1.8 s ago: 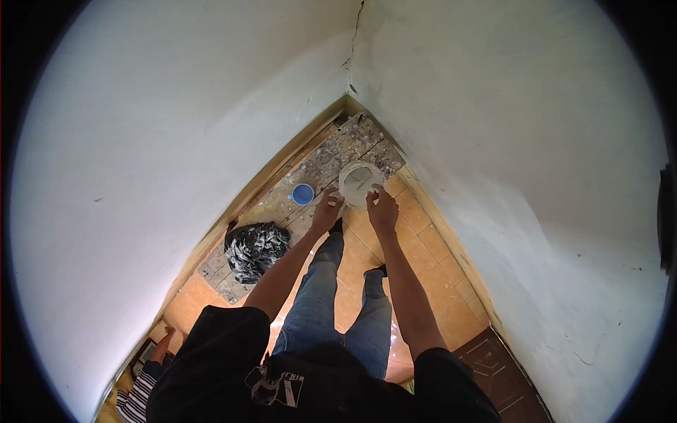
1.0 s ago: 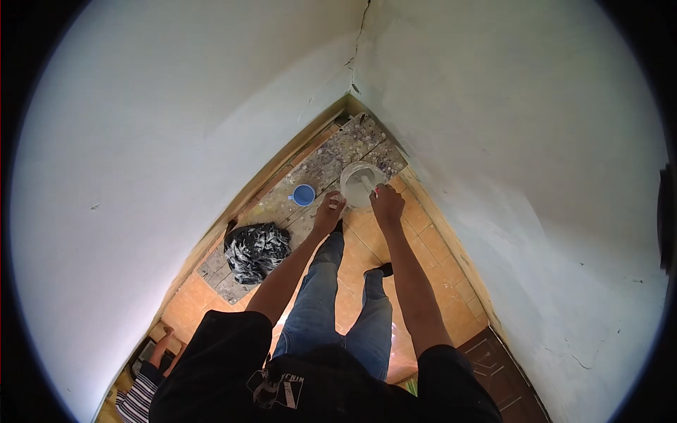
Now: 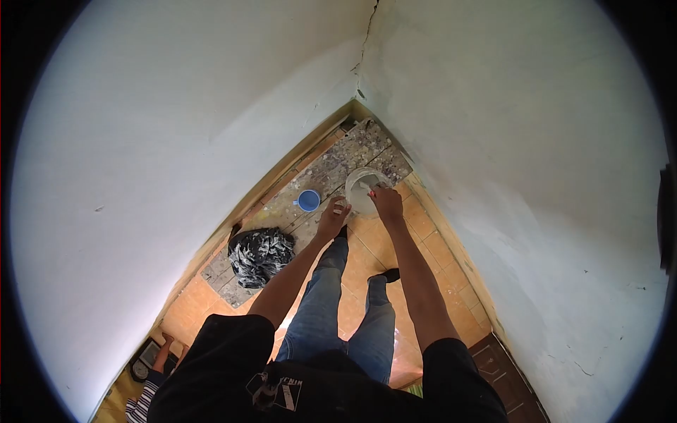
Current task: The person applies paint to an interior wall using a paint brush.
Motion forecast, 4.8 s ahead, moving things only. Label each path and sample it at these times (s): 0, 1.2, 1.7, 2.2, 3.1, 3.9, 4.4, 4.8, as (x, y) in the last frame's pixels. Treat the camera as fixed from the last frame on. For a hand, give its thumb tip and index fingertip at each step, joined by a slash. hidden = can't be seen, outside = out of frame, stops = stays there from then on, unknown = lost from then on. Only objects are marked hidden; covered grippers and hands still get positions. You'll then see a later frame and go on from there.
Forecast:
wide paint brush with red-tipped handle: (368, 189) (366, 185) (369, 184) (368, 186) (382, 190) hidden hidden hidden
left hand: (350, 206)/(343, 196) (350, 206)/(343, 198) (350, 207)/(345, 199) (350, 207)/(344, 199) (350, 207)/(343, 198) (335, 252)/(328, 245) (359, 265)/(355, 256) (337, 261)/(332, 248)
right hand: (368, 194)/(372, 187) (363, 187)/(370, 184) (368, 188)/(375, 184) (366, 190)/(373, 184) (388, 191)/(391, 192) unknown

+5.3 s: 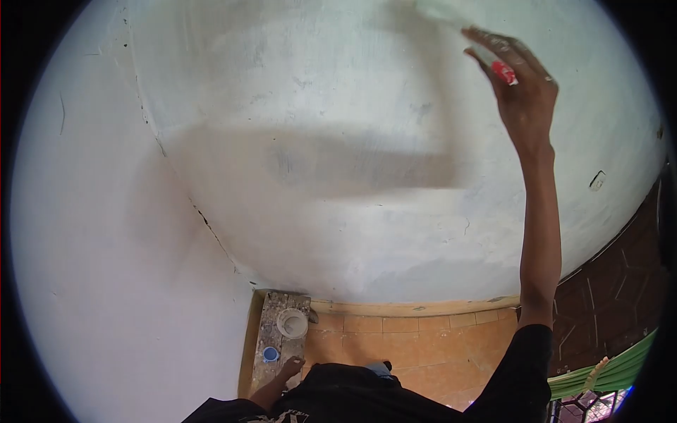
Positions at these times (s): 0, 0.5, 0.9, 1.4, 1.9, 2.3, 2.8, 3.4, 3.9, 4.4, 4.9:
wide paint brush with red-tipped handle: (461, 27) (479, 78) (454, 165) (419, 150) (390, 202) (397, 154) (419, 132) (397, 182) (416, 99) (419, 113) (364, 245)
left hand: (306, 360)/(302, 361) (302, 359)/(297, 358) (303, 362)/(301, 363) (313, 269)/(314, 267) (334, 111)/(326, 94) (331, 111)/(325, 96) (336, 111)/(328, 93) (336, 110)/(334, 90) (335, 109)/(334, 89) (329, 185)/(325, 163) (322, 242)/(315, 221)
right hand: (474, 54)/(468, 30) (499, 97)/(508, 86) (467, 193)/(464, 196) (412, 180)/(399, 188) (387, 219)/(378, 231) (390, 179)/(382, 191) (414, 157)/(402, 170) (392, 205)/(384, 217) (413, 126)/(399, 141) (417, 144)/(403, 161) (367, 263)/(364, 272)

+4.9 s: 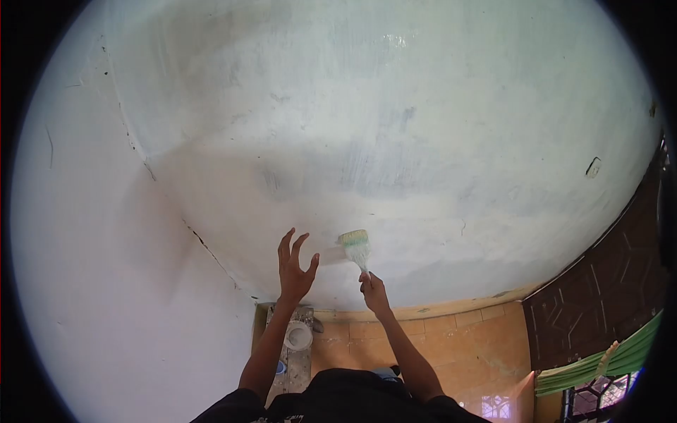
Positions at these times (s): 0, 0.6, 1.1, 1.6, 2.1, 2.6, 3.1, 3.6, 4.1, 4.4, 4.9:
wide paint brush with red-tipped handle: (360, 255) (414, 168) (362, 242) (360, 197) (371, 188) (405, 135) (413, 135) (388, 200) (399, 181) (410, 130) (408, 159)
left hand: (315, 257)/(307, 236) (319, 258)/(307, 241) (316, 284)/(306, 269) (320, 289)/(310, 273) (315, 247)/(303, 228) (328, 179)/(314, 152) (334, 171)/(323, 138) (335, 169)/(322, 136) unknown
right hand: (363, 273)/(361, 282) (415, 197)/(401, 214) (363, 264)/(358, 274) (356, 220)/(351, 233) (365, 211)/(362, 225) (402, 160)/(394, 178) (409, 162)/(402, 181) (391, 224)/(384, 236) (399, 207)/(389, 219) (410, 158)/(400, 174) (407, 189)/(395, 203)

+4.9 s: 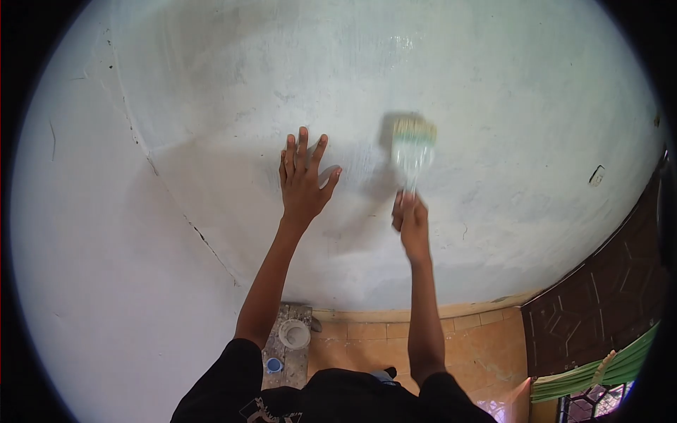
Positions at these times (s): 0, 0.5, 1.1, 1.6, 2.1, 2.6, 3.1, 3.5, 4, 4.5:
wide paint brush with red-tipped handle: (411, 162) (385, 204) (386, 194) (369, 220) (389, 209) (401, 204) (445, 190) (474, 148) (454, 129) (459, 147)
left hand: (335, 170)/(323, 138) (335, 169)/(322, 136) (328, 167)/(312, 135) (322, 174)/(312, 137) (325, 186)/(311, 147) (339, 180)/(316, 144) (342, 171)/(324, 143) (355, 171)/(334, 146) unknown
right hand: (410, 192)/(397, 206) (386, 231)/(377, 245) (387, 223)/(378, 239) (374, 238)/(366, 253) (390, 231)/(381, 246) (403, 225)/(398, 241) (448, 212)/(438, 225) (480, 172)/(468, 187) (458, 158)/(450, 174) (480, 185)/(484, 172)

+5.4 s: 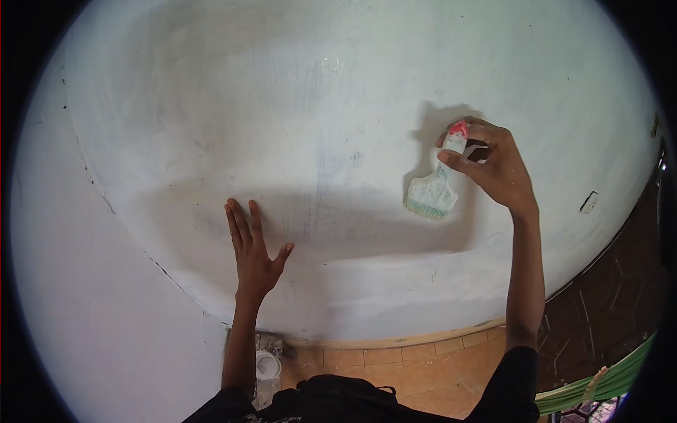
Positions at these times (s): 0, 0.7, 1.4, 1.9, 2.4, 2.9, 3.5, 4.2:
wide paint brush with red-tipped handle: (440, 181) (395, 135) (365, 204) (345, 178) (370, 45) (332, 274) (501, 29) (417, 199)
right hand: (439, 156)/(445, 146) (403, 123)/(398, 86) (362, 251)/(350, 245) (365, 175)/(357, 151) (409, 81)/(380, 53) (340, 288)/(339, 283) (527, 54)/(527, 27) (440, 196)/(439, 177)

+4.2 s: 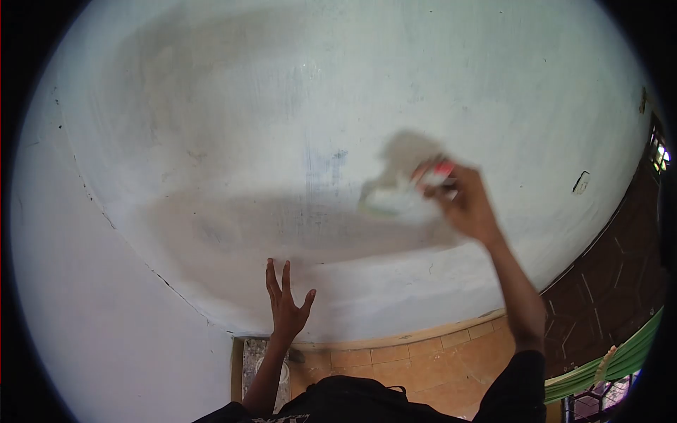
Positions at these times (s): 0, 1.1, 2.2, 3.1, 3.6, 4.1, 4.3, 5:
wide paint brush with red-tipped handle: (404, 191) (419, 234) (433, 261) (489, 178) (475, 204) (544, 62) (520, 107) (406, 300)
left hand: (313, 291)/(288, 262) (360, 304)/(340, 272) (368, 296)/(346, 270) (368, 297)/(348, 272) (367, 298)/(346, 272) (365, 297)/(345, 270) stops
right hand: (427, 186)/(424, 168) (430, 245)/(431, 234) (439, 276)/(436, 267) (484, 219)/(488, 218) (486, 206)/(485, 194) (573, 80)/(574, 71) (533, 146)/(539, 143) (410, 316)/(400, 324)

